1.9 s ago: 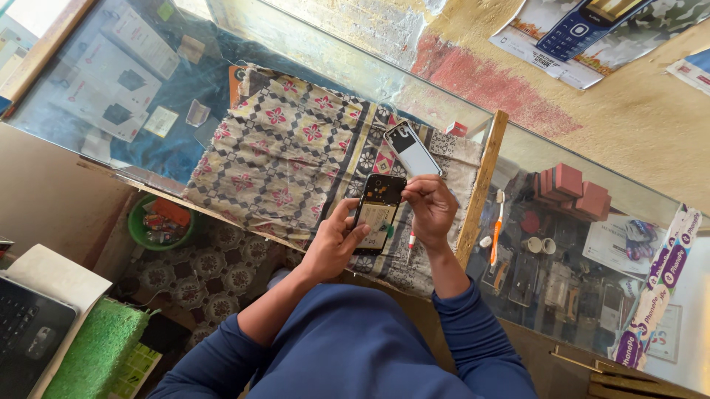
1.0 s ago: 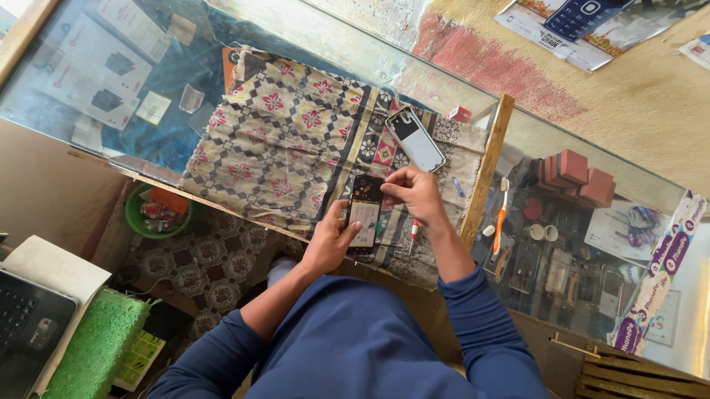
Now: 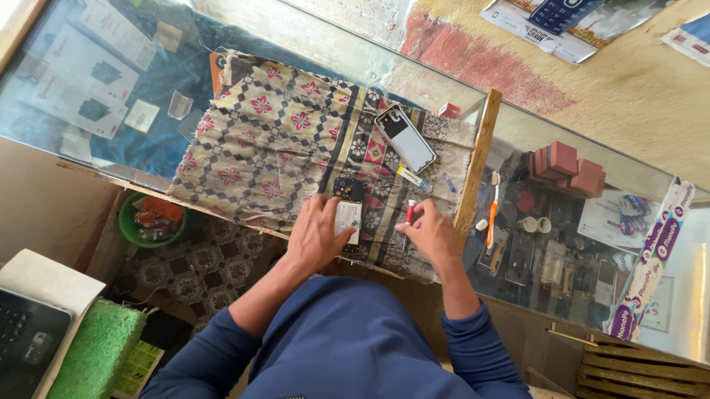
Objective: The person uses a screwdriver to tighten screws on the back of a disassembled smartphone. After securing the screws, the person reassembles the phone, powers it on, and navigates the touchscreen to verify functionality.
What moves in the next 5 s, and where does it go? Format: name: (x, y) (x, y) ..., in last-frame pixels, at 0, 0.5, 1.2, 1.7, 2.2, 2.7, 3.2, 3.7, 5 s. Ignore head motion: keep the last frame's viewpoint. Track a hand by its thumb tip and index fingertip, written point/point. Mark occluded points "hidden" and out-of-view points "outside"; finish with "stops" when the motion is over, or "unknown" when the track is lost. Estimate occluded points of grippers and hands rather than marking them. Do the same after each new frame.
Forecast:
small red and white screwdriver: (409, 219) (402, 179) (387, 181) (373, 182) (372, 176) (366, 176) (367, 177) (366, 139) (383, 180)
left hand: (351, 230)/(336, 196) (362, 239)/(361, 186) (360, 239)/(360, 186) (361, 239)/(359, 187) (361, 235)/(356, 186) (359, 213)/(354, 178) (358, 214)/(356, 178) stops
right hand: (399, 228)/(418, 215) (399, 177)/(423, 157) (384, 183)/(405, 161) (365, 184)/(372, 163) (363, 178)/(365, 161) (362, 173)/(358, 160) (363, 164)/(362, 155) (352, 136)/(369, 116) (379, 176)/(399, 155)

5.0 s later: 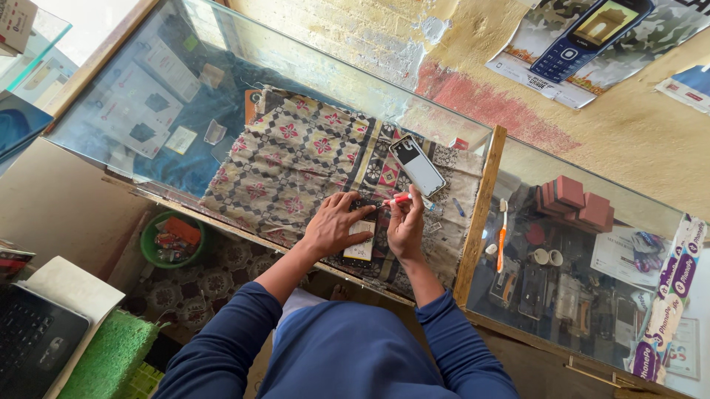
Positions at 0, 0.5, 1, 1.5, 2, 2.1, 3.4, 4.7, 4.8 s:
black smartphone: (361, 232) (361, 232) (362, 231) (362, 233) (362, 233) (361, 233) (362, 222) (374, 196) (374, 196)
silver phone back cover: (417, 166) (417, 166) (417, 166) (417, 166) (417, 166) (417, 166) (415, 163) (394, 185) (385, 185)
small red and white screwdriver: (396, 201) (384, 197) (383, 194) (384, 192) (384, 195) (398, 181) (401, 223) stops
left hand: (371, 236)/(373, 206) (371, 236)/(373, 205) (371, 236)/(373, 207) (372, 235)/(374, 205) (372, 236)/(374, 205) (372, 234)/(370, 201) (379, 241)/(345, 216) (355, 183)/(382, 187) (361, 182)/(387, 186)
right hand: (392, 200)/(412, 180) (373, 200)/(381, 180) (377, 193)/(378, 180) (384, 191)/(382, 178) (380, 192)/(385, 177) (393, 181)/(399, 163) (419, 174)/(428, 170) (394, 203)/(399, 176) (380, 210)/(394, 178)

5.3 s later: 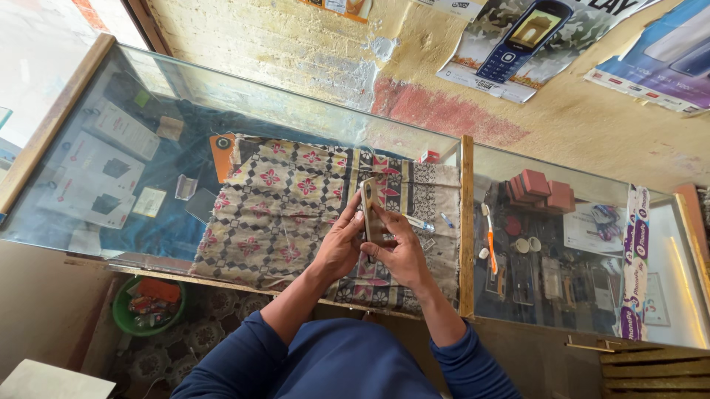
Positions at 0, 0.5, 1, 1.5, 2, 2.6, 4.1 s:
black smartphone: (369, 213) (371, 219) (373, 218) (371, 220) (378, 220) (378, 239) (386, 222)
left hand: (358, 215)/(363, 192) (367, 219)/(359, 188) (368, 216)/(357, 187) (370, 223)/(356, 186) (365, 210)/(358, 182) (365, 226)/(375, 209) (368, 221)/(376, 213)
right hand: (362, 246)/(374, 203) (369, 242)/(374, 203) (377, 247)/(378, 209) (374, 248)/(374, 210) (376, 244)/(381, 219) (381, 260)/(376, 238) (371, 249)/(408, 217)

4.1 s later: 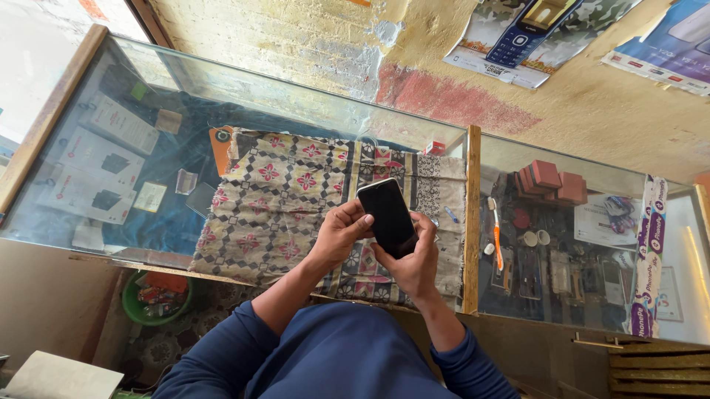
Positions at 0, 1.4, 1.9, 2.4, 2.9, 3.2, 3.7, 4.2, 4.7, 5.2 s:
black smartphone: (388, 217) (387, 217) (389, 221) (381, 223) (377, 227) (380, 226) (368, 232) (375, 233) (375, 232) (365, 227)
left hand: (370, 216)/(378, 208) (372, 220)/(374, 210) (369, 225)/(370, 215) (367, 226)/(372, 214) (372, 228)/(381, 216) (378, 231)/(382, 217) (368, 234)/(367, 216) (365, 236)/(374, 225) (367, 236)/(369, 224) (354, 219)/(357, 211)
right hand: (373, 244)/(410, 212) (408, 228)/(407, 218) (412, 229)/(413, 221) (399, 231)/(399, 219) (390, 236)/(393, 220) (397, 228)/(398, 219) (382, 233)/(383, 226) (385, 234)/(384, 226) (391, 231)/(390, 225) (371, 254)/(387, 219)

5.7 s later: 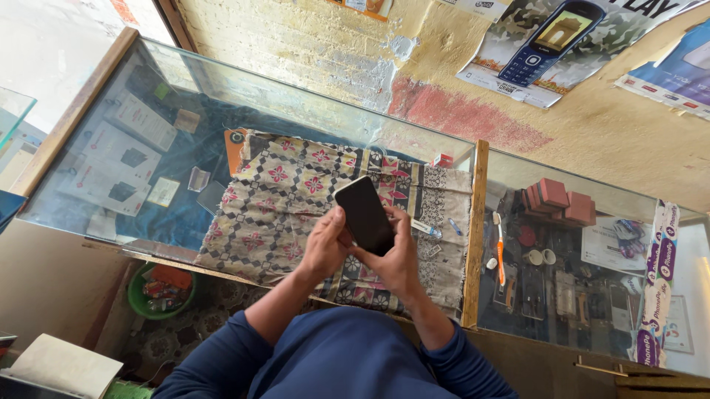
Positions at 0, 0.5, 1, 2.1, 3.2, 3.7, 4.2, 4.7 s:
black smartphone: (365, 216) (355, 216) (362, 222) (346, 222) (373, 224) (373, 230) (373, 231) (374, 222)
left hand: (338, 206)/(364, 206) (324, 198)/(368, 199) (335, 202)/(379, 207) (317, 197)/(363, 202) (382, 234)/(381, 201) (380, 239)/(382, 210) (381, 238)/(383, 211) (372, 232)/(379, 208)
right hand: (349, 249)/(385, 208) (354, 281)/(367, 237) (371, 275)/(386, 212) (392, 266)/(403, 234) (410, 227)/(412, 224) (400, 228)/(391, 224) (392, 235)/(387, 228) (388, 233)/(389, 212)

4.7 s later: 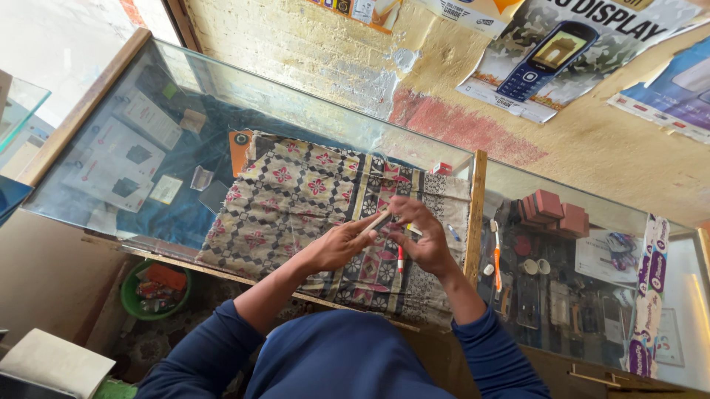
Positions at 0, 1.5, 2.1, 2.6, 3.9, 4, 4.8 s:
black smartphone: (374, 226) (347, 217) (350, 220) stops
left hand: (373, 235)/(380, 213) (332, 195)/(365, 202) (338, 195)/(369, 200) (336, 196)/(365, 203) (340, 197)/(370, 200) stops
right hand: (388, 237)/(390, 216) (361, 246)/(356, 228) (368, 231)/(373, 204) (362, 235)/(372, 208) (366, 227)/(373, 202) (368, 225)/(373, 203) (371, 235)/(368, 215)

